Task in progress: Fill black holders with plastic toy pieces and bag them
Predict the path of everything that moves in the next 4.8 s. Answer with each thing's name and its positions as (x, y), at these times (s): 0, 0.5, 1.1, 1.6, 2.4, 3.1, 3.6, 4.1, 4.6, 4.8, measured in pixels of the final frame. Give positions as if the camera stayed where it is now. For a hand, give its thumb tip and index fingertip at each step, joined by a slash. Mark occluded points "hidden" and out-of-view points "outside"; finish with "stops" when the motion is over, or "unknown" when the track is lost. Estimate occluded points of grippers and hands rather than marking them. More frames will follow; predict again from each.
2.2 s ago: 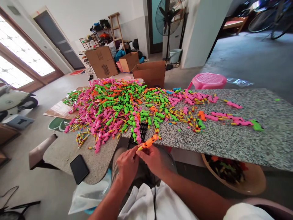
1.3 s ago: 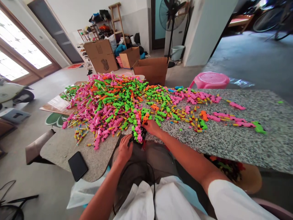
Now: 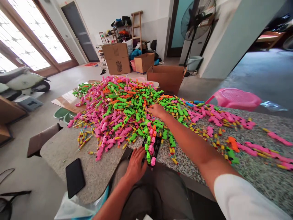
orange toy pen: (150, 108) (149, 109) (162, 142) (156, 144) (157, 142) (157, 142) hidden hidden hidden hidden
orange toy pen: hidden hidden hidden hidden (152, 108) (166, 132) (177, 203) (154, 200) (150, 207) (150, 208)
small yellow pen cap: hidden hidden hidden hidden hidden hidden hidden (174, 163) (167, 210) (167, 210)
left hand: (146, 161)/(148, 151) (145, 161)/(149, 153) (146, 160)/(149, 153) (146, 160)/(149, 152) (145, 161)/(149, 153) (136, 158)/(138, 151) (175, 209)/(176, 195) (157, 209)/(156, 195) (160, 218)/(155, 198) (160, 219)/(156, 199)
right hand: (149, 109)/(152, 114) (146, 105)/(148, 107) (155, 148)/(156, 148) (153, 148)/(153, 146) (151, 107)/(153, 108) (166, 135)/(165, 137) (178, 192)/(176, 197) (172, 166)/(174, 166) (165, 217)/(162, 204) (166, 219)/(162, 205)

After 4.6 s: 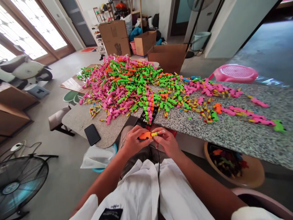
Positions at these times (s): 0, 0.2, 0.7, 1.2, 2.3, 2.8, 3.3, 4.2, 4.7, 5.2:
orange toy pen: (145, 136) (145, 137) (145, 137) (144, 137) (149, 137) (158, 111) (152, 113) hidden hidden hidden
green toy pen: hidden hidden hidden hidden hidden hidden (166, 108) (168, 109) (161, 101) (156, 101)
left hand: (151, 140)/(149, 132) (151, 140)/(149, 133) (151, 141)/(149, 134) (150, 141)/(148, 134) (149, 141)/(147, 128) (143, 123)/(144, 119) (146, 122)/(147, 121) (145, 125)/(146, 124) stops
right hand: (154, 136)/(153, 133) (154, 137)/(153, 134) (155, 139)/(153, 136) (153, 140)/(150, 137) (157, 140)/(155, 139) (155, 116)/(154, 117) (152, 118)/(151, 117) (168, 115)/(170, 115) (157, 105)/(158, 108) (153, 107)/(154, 108)

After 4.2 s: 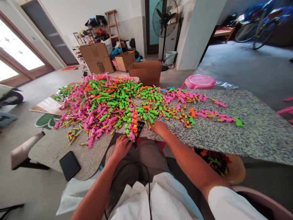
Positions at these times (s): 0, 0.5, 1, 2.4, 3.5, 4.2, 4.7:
green toy pen: (151, 121) (143, 115) (139, 115) hidden hidden hidden hidden
green toy pen: hidden hidden hidden (147, 116) (140, 119) hidden hidden
right hand: (153, 127)/(155, 127) (141, 119)/(142, 122) (137, 121)/(138, 122) (147, 118)/(151, 120) (138, 126)/(140, 126) (160, 114)/(159, 113) (155, 117)/(156, 116)

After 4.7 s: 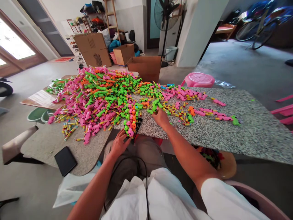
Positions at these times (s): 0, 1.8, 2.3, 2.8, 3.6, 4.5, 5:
pink toy pen: hidden hidden (182, 96) (181, 99) (165, 106) (145, 110) (141, 113)
right hand: (154, 113)/(155, 113) (176, 106)/(178, 105) (182, 93)/(186, 90) (176, 105)/(179, 103) (160, 114)/(161, 114) (143, 117)/(144, 117) (166, 105)/(163, 103)

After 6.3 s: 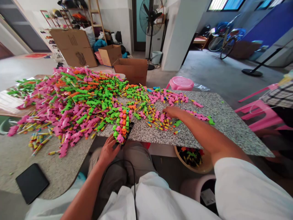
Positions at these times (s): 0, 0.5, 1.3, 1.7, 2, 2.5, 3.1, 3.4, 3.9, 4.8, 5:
black grid holder: (124, 133) (124, 133) (124, 132) (124, 133) (124, 133) (123, 132) (124, 133) (124, 133) (124, 133) (124, 133) (136, 129)
pink toy pen: (163, 117) (162, 117) (136, 119) (131, 118) (130, 119) (129, 119) hidden hidden hidden hidden hidden
green toy pen: hidden hidden hidden hidden hidden hidden (148, 116) (146, 113) (137, 117) hidden hidden
left hand: (120, 144)/(121, 142) (120, 144)/(121, 142) (120, 144)/(121, 140) (120, 144)/(121, 141) (120, 144)/(121, 141) (120, 144)/(121, 140) (120, 144)/(121, 141) (120, 144)/(122, 141) (121, 144)/(122, 141) (124, 144)/(125, 139) (145, 150)/(145, 143)
right hand: (167, 114)/(163, 113) (168, 118)/(165, 115) (135, 123)/(135, 126) (130, 125)/(131, 127) (130, 127)/(130, 128) (130, 128)/(131, 128) (148, 115)/(150, 114) (138, 118)/(138, 121) (133, 123)/(133, 127) (139, 129)/(137, 126) (150, 137)/(149, 132)

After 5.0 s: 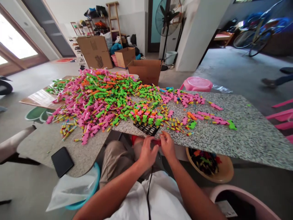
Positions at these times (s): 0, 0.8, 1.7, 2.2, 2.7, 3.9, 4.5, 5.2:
black grid holder: (147, 126) (141, 126) (140, 129) (140, 130) stops
pink toy pen: hidden hidden hidden (184, 112) (172, 107) (149, 116) hidden hidden
left hand: (156, 147)/(156, 140) (133, 134)/(131, 131) (135, 140)/(131, 137) (137, 140)/(133, 137) stops
right hand: (161, 135)/(160, 131) (153, 128)/(152, 127) (175, 105)/(173, 102) (181, 115)/(182, 117) (167, 116)/(167, 119) (148, 119)/(149, 119) (178, 100)/(177, 100) (179, 107)/(174, 104)

